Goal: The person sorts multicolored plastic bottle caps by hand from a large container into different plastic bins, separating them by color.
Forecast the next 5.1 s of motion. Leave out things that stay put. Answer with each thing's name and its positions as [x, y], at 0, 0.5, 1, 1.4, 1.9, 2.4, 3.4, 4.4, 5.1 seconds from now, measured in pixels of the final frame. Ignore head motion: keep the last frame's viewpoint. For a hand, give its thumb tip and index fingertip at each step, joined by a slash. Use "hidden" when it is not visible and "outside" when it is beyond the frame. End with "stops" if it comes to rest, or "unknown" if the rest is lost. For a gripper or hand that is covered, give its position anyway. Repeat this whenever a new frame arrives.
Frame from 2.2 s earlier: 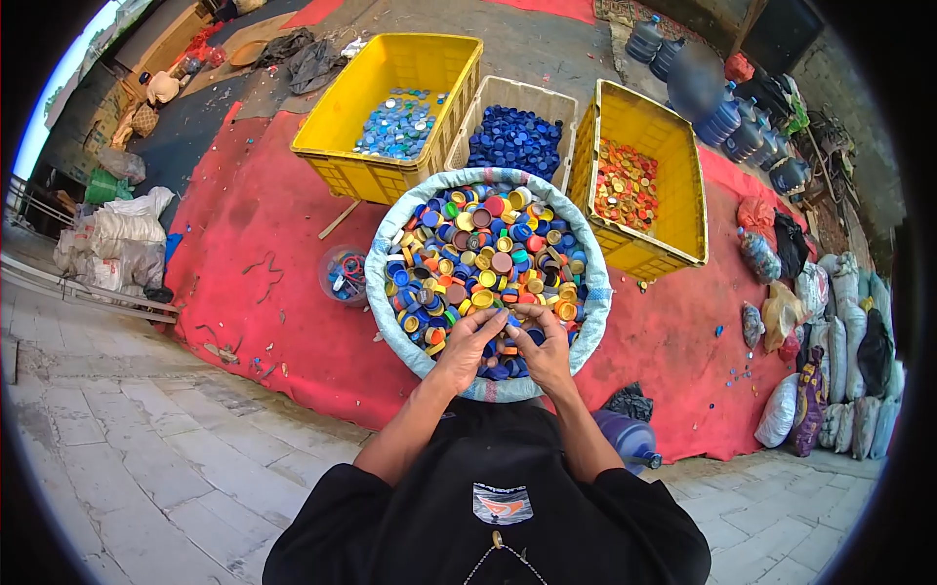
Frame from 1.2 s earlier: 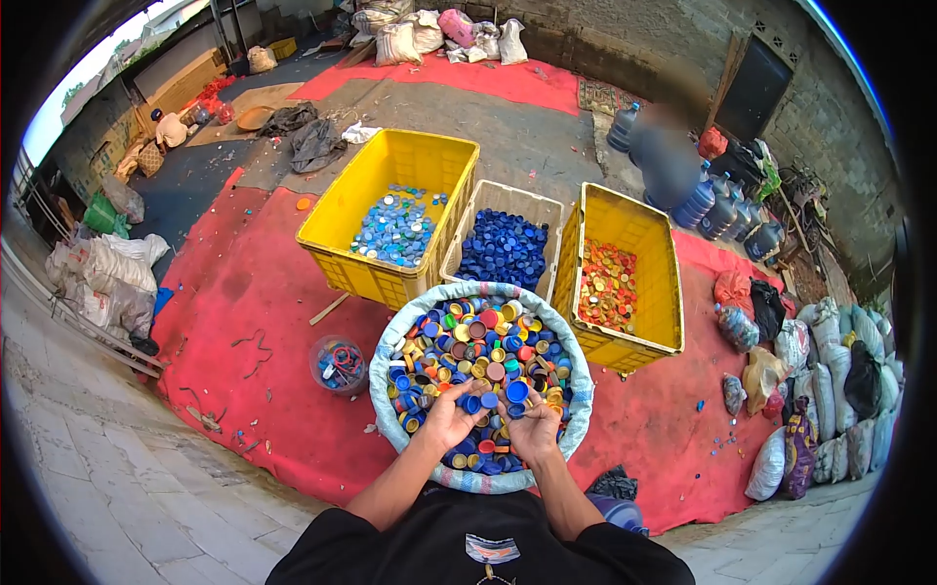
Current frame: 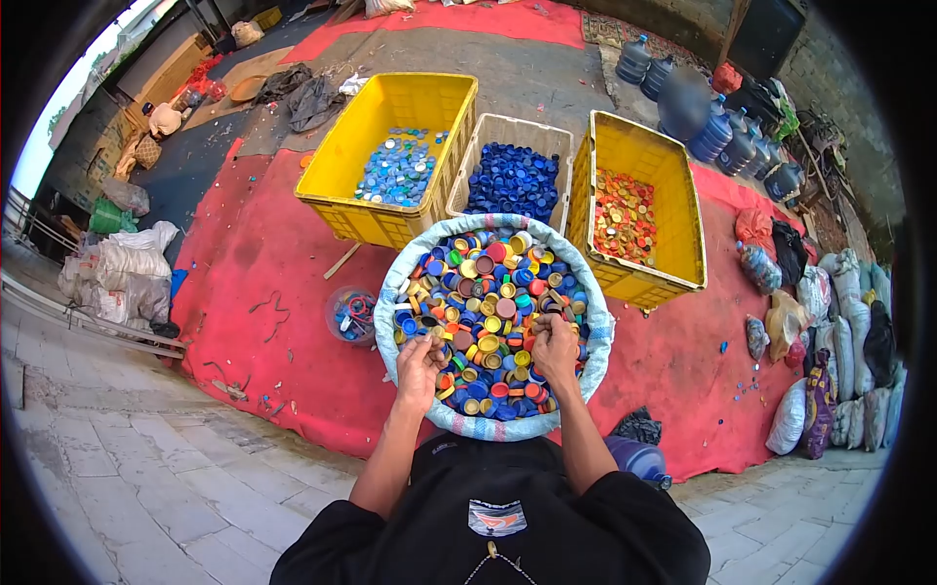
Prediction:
left hand: [427, 337]/[432, 337] [431, 346]/[438, 351] [432, 351]/[435, 355] [439, 349]/[443, 353] [421, 346]/[425, 350] [421, 326]/[425, 329] [451, 262]/[452, 239] [384, 294]/[401, 291] [397, 299]/[408, 298]
right hand: [545, 331]/[541, 322] [541, 295]/[544, 276] [539, 288]/[539, 265] [499, 253]/[500, 236] [487, 236]/[485, 224] [485, 235]/[477, 223] [540, 319]/[522, 321] [465, 252]/[484, 249] [464, 266]/[477, 251]

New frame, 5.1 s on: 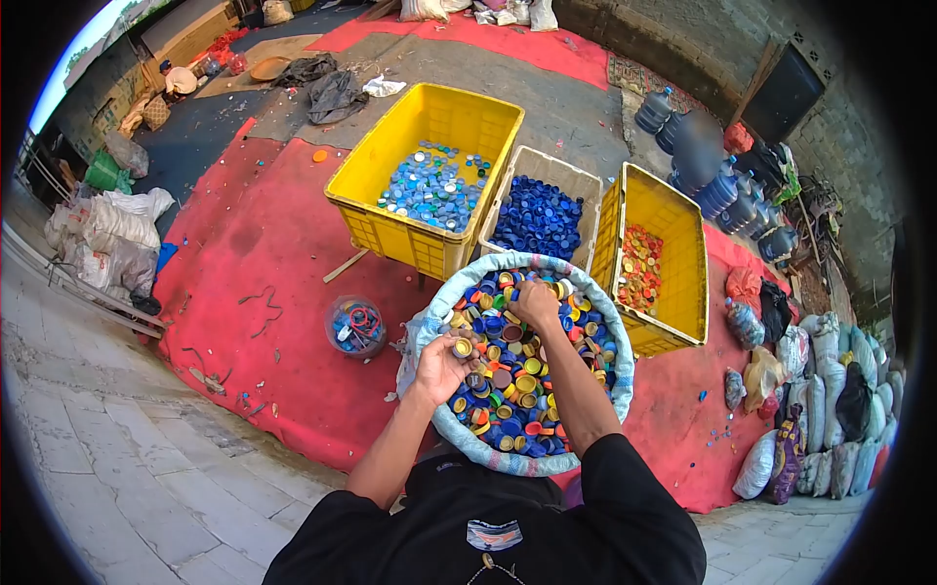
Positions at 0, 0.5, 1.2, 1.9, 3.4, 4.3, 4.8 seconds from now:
small bunch of light blue bottle caps: hidden hidden hidden [589, 407] [586, 414] [555, 420] [562, 425]
pale yellow bottle cap: [463, 348] [472, 353] [494, 369] [522, 377] hidden hidden hidden
left hand: [454, 334]/[466, 335] [474, 333]/[480, 337] [502, 337]/[512, 346] [526, 365]/[533, 351] [448, 353]/[444, 360] [452, 338]/[441, 335] [451, 337]/[443, 334]
right hand: [508, 304]/[521, 291] [517, 305]/[522, 291] [514, 357]/[517, 332] [597, 377]/[593, 388] [595, 390]/[584, 385] [563, 405]/[553, 396] [568, 409]/[559, 403]

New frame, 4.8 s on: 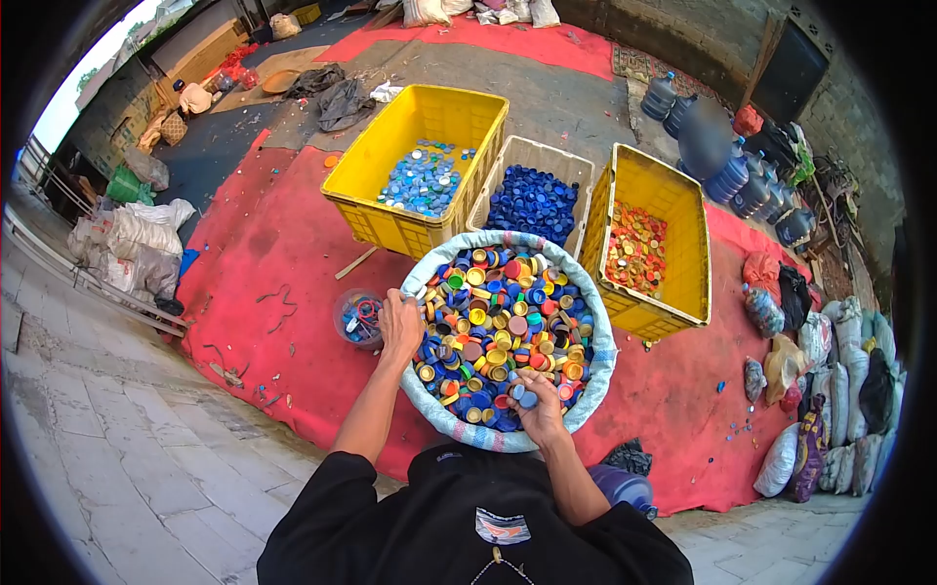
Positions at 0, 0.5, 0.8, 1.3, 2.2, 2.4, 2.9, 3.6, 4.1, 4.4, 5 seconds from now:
small bunch of light blue bottle caps: [524, 395] [536, 399] [541, 399] [542, 396] [541, 399] [535, 390] [492, 361] hidden hidden hidden hidden
small bunch of light blue bottle caps: hidden hidden hidden hidden [443, 321] [451, 355] [418, 314] hidden hidden hidden hidden
white bottle cap: hidden [421, 310] [462, 322] stops
left hand: [419, 308]/[412, 306] [414, 304]/[407, 302] [422, 314]/[417, 310] [421, 307]/[415, 299] [448, 321]/[441, 318] [453, 349]/[457, 338] [414, 304]/[426, 298] [369, 257]/[379, 258] [390, 309]/[388, 305] [392, 323]/[386, 316] [414, 317]/[408, 304]
right hand: [528, 378]/[522, 372] [540, 382]/[534, 376] [544, 379]/[537, 373] [543, 379]/[537, 372] [543, 381]/[535, 372] [533, 382]/[529, 365] [500, 340]/[484, 338] [485, 279]/[502, 269] [462, 302]/[469, 280] [455, 303]/[464, 274] [462, 296]/[471, 280]

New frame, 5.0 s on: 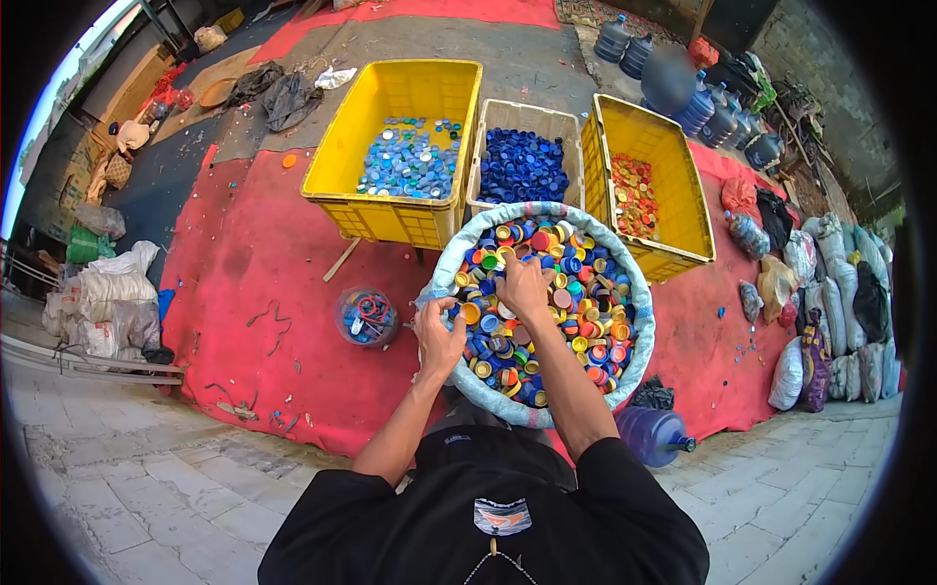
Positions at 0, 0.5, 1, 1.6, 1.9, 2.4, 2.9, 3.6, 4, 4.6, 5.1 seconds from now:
small bunch of dark blue bottle caps: hidden hidden hidden hidden hidden hidden hidden [565, 300] [545, 318] [534, 330] [542, 331]
left hand: [462, 316]/[451, 303] [461, 318]/[452, 305] [461, 316]/[452, 304] [487, 294]/[472, 274] [487, 283]/[478, 265] [432, 297]/[432, 303] [481, 298]/[472, 300] [506, 293]/[499, 277] [510, 292]/[502, 282] [465, 283]/[455, 267] [466, 268]/[482, 244]
right hand: [502, 281]/[507, 261] [509, 274]/[510, 256] [497, 280]/[499, 258] [510, 267]/[517, 248] [532, 273]/[538, 256] [510, 257]/[507, 242] [510, 259]/[509, 254] [577, 291]/[566, 282] [520, 322]/[535, 291] [531, 327]/[525, 311] unknown

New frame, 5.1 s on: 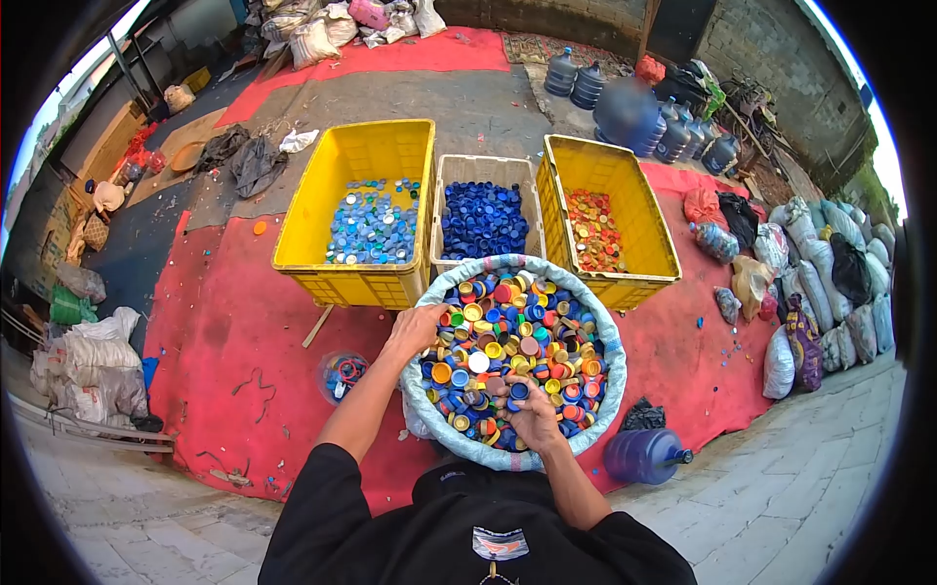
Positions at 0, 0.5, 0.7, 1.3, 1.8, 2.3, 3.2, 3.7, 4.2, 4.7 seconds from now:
small bunch of dark blue bottle caps: [510, 381] [518, 380] [515, 363] hidden hidden hidden hidden hidden hidden hidden
white bottle cap: [479, 361] [479, 361] [479, 361] [479, 361] [479, 361] [478, 361] [568, 415] [585, 400] [476, 350] [465, 374]
left hand: [433, 329]/[446, 304] [454, 327]/[459, 327] [467, 312]/[474, 315] [408, 303]/[422, 322] [430, 356]/[430, 356] [417, 366]/[416, 364] [528, 287]/[513, 271] [536, 279]/[519, 266] [472, 330]/[483, 330] [462, 354]/[471, 354]

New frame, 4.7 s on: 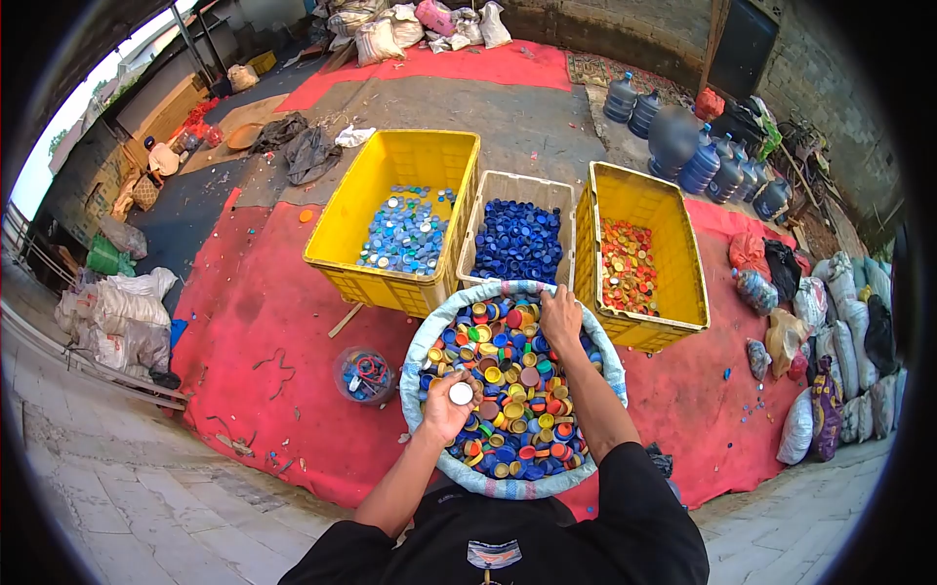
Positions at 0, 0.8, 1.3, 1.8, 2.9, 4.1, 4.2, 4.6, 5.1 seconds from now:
white bottle cap: [460, 393] [481, 386] [575, 438] [591, 445] [459, 359] hidden hidden hidden hidden
white bottle cap: hidden [550, 345] [581, 454] [595, 457] [464, 366] hidden hidden hidden hidden
pair of white bottle caps: hidden hidden hidden [557, 312] [405, 341] hidden hidden hidden hidden
left hand: [457, 374]/[465, 376] [488, 364]/[490, 365] [551, 313]/[551, 308] [557, 318]/[555, 314] [384, 317]/[411, 317] [460, 406]/[456, 383] [461, 407]/[457, 384] [468, 408]/[464, 381] [430, 410]/[426, 388]
right hand: [549, 303]/[548, 300] [551, 360]/[556, 355] [599, 440]/[582, 421] [618, 436]/[602, 431] [471, 336]/[450, 336] [559, 423]/[564, 406] [561, 426]/[566, 410] [542, 433]/[545, 419] [485, 405]/[474, 386]

